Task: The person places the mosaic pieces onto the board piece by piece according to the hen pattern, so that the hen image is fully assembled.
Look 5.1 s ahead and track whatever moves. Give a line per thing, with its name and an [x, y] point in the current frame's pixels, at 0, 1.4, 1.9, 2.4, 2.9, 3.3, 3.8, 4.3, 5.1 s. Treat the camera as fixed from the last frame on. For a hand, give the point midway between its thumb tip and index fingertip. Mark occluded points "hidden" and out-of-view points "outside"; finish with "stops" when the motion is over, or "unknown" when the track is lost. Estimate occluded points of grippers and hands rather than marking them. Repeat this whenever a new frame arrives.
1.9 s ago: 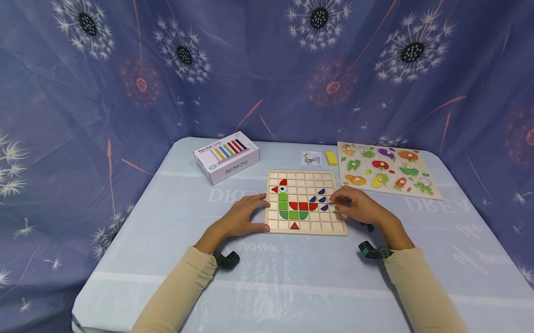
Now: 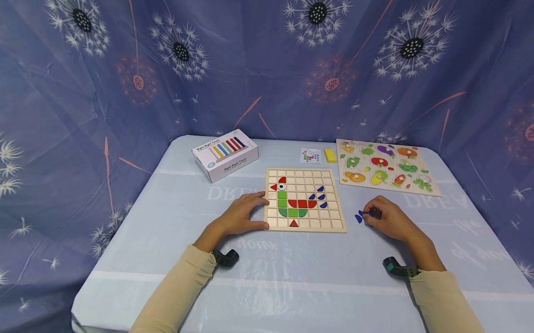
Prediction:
blue semicircle mosaic piece: [361, 213] [328, 189] stops
blue semicircle mosaic piece: hidden hidden hidden hidden hidden [370, 215] [368, 213] [365, 209] [330, 196]
right hand: [367, 218] [332, 191] [332, 191] [332, 191] [336, 191] [367, 210] [374, 216] [370, 213] [334, 199]

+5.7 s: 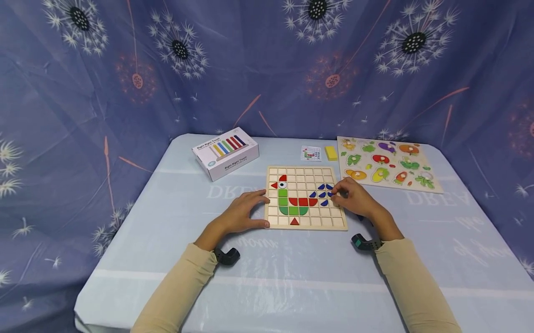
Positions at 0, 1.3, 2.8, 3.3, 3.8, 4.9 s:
blue semicircle mosaic piece: [360, 217] [361, 218] [337, 204] [333, 202] stops
right hand: [335, 198] [363, 221] [342, 208] [338, 207] [337, 208] [373, 221]

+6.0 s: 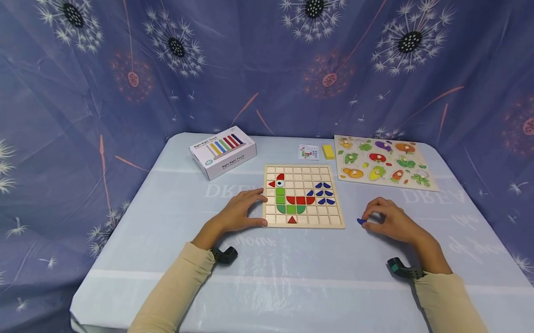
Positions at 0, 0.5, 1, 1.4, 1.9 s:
blue semicircle mosaic piece: [361, 221] [361, 221] [347, 216] [336, 209] hidden
right hand: [366, 227] [366, 226] [353, 221] [341, 214] unknown

